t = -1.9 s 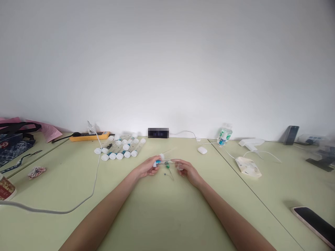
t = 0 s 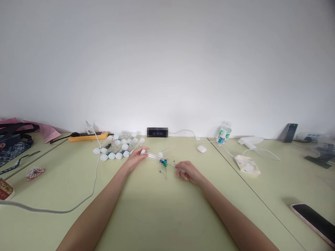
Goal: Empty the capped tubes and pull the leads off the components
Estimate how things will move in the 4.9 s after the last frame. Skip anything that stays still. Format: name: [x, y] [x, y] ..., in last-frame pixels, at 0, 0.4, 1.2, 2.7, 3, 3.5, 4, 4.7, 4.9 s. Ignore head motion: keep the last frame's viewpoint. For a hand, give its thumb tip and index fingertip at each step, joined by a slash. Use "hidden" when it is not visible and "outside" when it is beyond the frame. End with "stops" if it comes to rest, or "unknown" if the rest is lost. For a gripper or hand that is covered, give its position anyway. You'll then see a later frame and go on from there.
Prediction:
clear tube with white base: [151, 155] [148, 149] [147, 147] [150, 146] stops
clear tube with white base: hidden hidden hidden [169, 160] [167, 160] [164, 158] [165, 162] [166, 163] [156, 157]
white tube cap: [183, 172] [183, 172] [191, 150] [189, 146] stops
white tube cap: hidden hidden hidden [181, 160] [179, 161] [184, 168] [183, 171] hidden hidden
blue component with leads: [163, 162] [160, 170] [158, 174] stops
blue component with leads: hidden hidden hidden hidden [157, 160] [157, 160] [161, 164] [161, 163] [167, 163]
left hand: [149, 155]/[149, 150] [145, 150]/[144, 146] [145, 154]/[150, 149] [162, 157]/[160, 160] [157, 155]/[155, 162] [159, 155]/[156, 161] [163, 159]/[161, 163] [161, 156]/[158, 162] [152, 151]/[150, 158]
right hand: [177, 167]/[177, 170] [177, 170]/[175, 173] [190, 158]/[196, 149] [182, 158]/[180, 165] [180, 161]/[176, 161] [182, 159]/[178, 162] [175, 170]/[169, 164] [175, 169]/[169, 165] [178, 164]/[177, 169]

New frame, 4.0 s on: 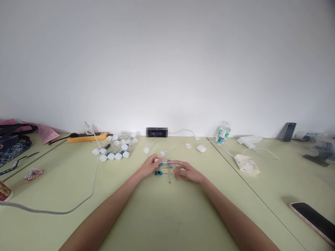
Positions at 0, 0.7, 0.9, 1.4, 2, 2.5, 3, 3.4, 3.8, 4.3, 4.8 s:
clear tube with white base: [165, 162] [166, 163] [156, 158] [152, 146] [155, 150] [155, 150] [155, 150] [155, 150] [155, 150] hidden hidden
clear tube with white base: hidden hidden hidden hidden hidden [136, 143] [174, 161] [171, 161] [167, 162] [154, 156] [154, 145]
white tube cap: [183, 172] hidden hidden hidden [192, 150] [181, 148] stops
white tube cap: hidden hidden hidden hidden hidden hidden [187, 163] [185, 162] [184, 173] [188, 171] [187, 162]
blue component with leads: [161, 164] [160, 164] [166, 163] [168, 174] stops
blue component with leads: hidden hidden hidden hidden hidden hidden [168, 162] [165, 161] [164, 163] [169, 168] [169, 169]
left hand: [163, 159]/[160, 163] [161, 156]/[158, 163] [152, 152]/[150, 158] [150, 151]/[148, 144] [145, 151]/[144, 143] [136, 146]/[135, 141] [167, 162]/[169, 159] [163, 155]/[160, 164] [163, 156]/[160, 164] [149, 149]/[150, 153] [154, 152]/[154, 143]
right hand: [175, 170]/[169, 164] [175, 169]/[169, 165] [178, 164]/[176, 169] [189, 155]/[188, 156] [192, 156]/[196, 152] [191, 155]/[190, 156] [184, 156]/[183, 163] [184, 156]/[181, 161] [177, 167]/[173, 162] [180, 164]/[180, 171] unknown

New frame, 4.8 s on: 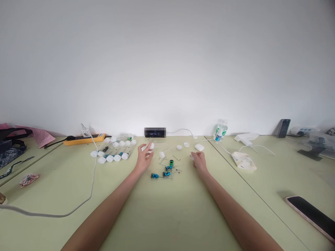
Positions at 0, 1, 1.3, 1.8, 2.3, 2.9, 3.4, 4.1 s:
clear tube with white base: hidden [166, 159] [170, 159] [162, 157] [165, 160] [141, 145] [135, 143] [151, 143]
white tube cap: [185, 161] [185, 147] stops
white tube cap: hidden [177, 158] [183, 159] [178, 156] [184, 170] [197, 166] [198, 153] [191, 146]
black component with leads: hidden hidden hidden [153, 159] [160, 160] [175, 170] stops
left hand: [153, 153]/[152, 144] [161, 161]/[159, 155] [166, 161]/[162, 159] [154, 152]/[153, 162] [160, 155]/[156, 166] [143, 148]/[140, 145] [135, 147]/[132, 142] [144, 151]/[141, 141]

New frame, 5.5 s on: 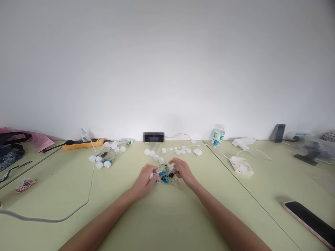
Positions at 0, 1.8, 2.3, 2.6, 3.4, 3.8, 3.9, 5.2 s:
clear tube with white base: [162, 172] [134, 156] [136, 154] [137, 152] [137, 152] hidden hidden hidden
clear tube with white base: hidden hidden hidden hidden [119, 161] [157, 171] [159, 170] [155, 169]
white tube cap: [173, 167] [190, 174] [198, 157] [197, 158] [191, 155] stops
white tube cap: hidden hidden hidden hidden hidden [165, 167] [170, 167] [175, 181]
blue component with leads: hidden hidden hidden hidden hidden hidden [149, 172] [155, 168]
left hand: [155, 173]/[158, 170] [133, 157]/[133, 156] [137, 161]/[139, 152] [136, 161]/[135, 153] [133, 161]/[131, 157] [160, 179]/[160, 164] [157, 176]/[156, 163] [147, 164]/[140, 173]
right hand: [177, 159]/[172, 163] [183, 168]/[181, 172] [194, 156]/[197, 156] [192, 157]/[198, 158] [191, 158]/[190, 160] [167, 167]/[169, 175] [170, 165]/[172, 172] [170, 176]/[166, 176]

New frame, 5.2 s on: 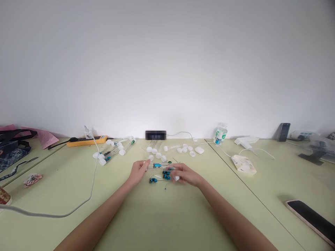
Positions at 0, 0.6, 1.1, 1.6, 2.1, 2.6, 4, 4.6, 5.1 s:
clear tube with white base: [158, 166] [130, 150] [137, 149] stops
clear tube with white base: hidden hidden hidden [116, 151] [171, 172] [182, 156] [171, 159] [160, 173] [153, 170]
clear tube with white base: hidden hidden hidden hidden [139, 178] [83, 203] [130, 147] stops
white tube cap: [177, 178] [190, 166] [193, 149] [191, 148] hidden hidden hidden hidden hidden
white tube cap: hidden hidden hidden hidden [175, 174] [195, 154] [188, 155] [175, 169] [173, 167]
blue component with leads: [157, 165] [166, 172] [166, 172] [166, 172] hidden hidden hidden hidden hidden
green component with leads: hidden hidden hidden hidden hidden [173, 157] [163, 160] [154, 175] [145, 174]
left hand: [149, 161]/[142, 170] [130, 153]/[127, 149] [128, 157]/[126, 149] [122, 150]/[119, 149] [169, 176]/[171, 165] [119, 188]/[119, 176] [136, 157]/[133, 147] [157, 176]/[156, 175] [147, 165]/[150, 173]
right hand: [173, 173]/[168, 173] [188, 160]/[185, 161] [192, 159]/[192, 152] [192, 157]/[191, 154] [165, 176]/[164, 164] [185, 153]/[184, 152] [181, 153]/[182, 156] [175, 161]/[177, 170] [169, 169]/[164, 166]

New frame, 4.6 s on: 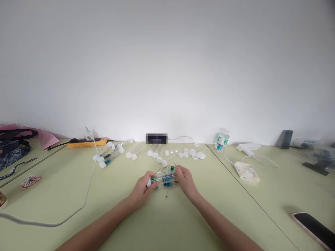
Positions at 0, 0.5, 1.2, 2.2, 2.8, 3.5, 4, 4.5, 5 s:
clear tube with white base: [161, 179] [153, 175] [147, 173] [132, 151] hidden hidden hidden hidden hidden
clear tube with white base: [108, 160] [108, 160] [108, 160] [108, 160] [107, 160] [169, 170] [165, 169] [162, 170] [147, 165]
white tube cap: [176, 175] [175, 173] [179, 184] [192, 160] hidden hidden hidden hidden hidden
white tube cap: hidden hidden hidden hidden hidden [182, 172] [181, 166] [180, 181] [182, 180]
green component with leads: [154, 180] [145, 179] [156, 178] stops
left hand: [158, 182]/[156, 181] [148, 170]/[151, 179] [144, 170]/[143, 165] [136, 153]/[137, 147] [114, 159]/[111, 156] [166, 173]/[168, 164] [153, 162]/[155, 170] [154, 163]/[154, 172] [138, 157]/[140, 162]
right hand: [176, 167]/[178, 177] [171, 176]/[165, 172] [173, 182]/[169, 181] [199, 162]/[198, 163] [192, 166]/[191, 168] [179, 162]/[175, 170] [179, 162]/[176, 164] [173, 173]/[168, 175] [176, 173]/[175, 181]

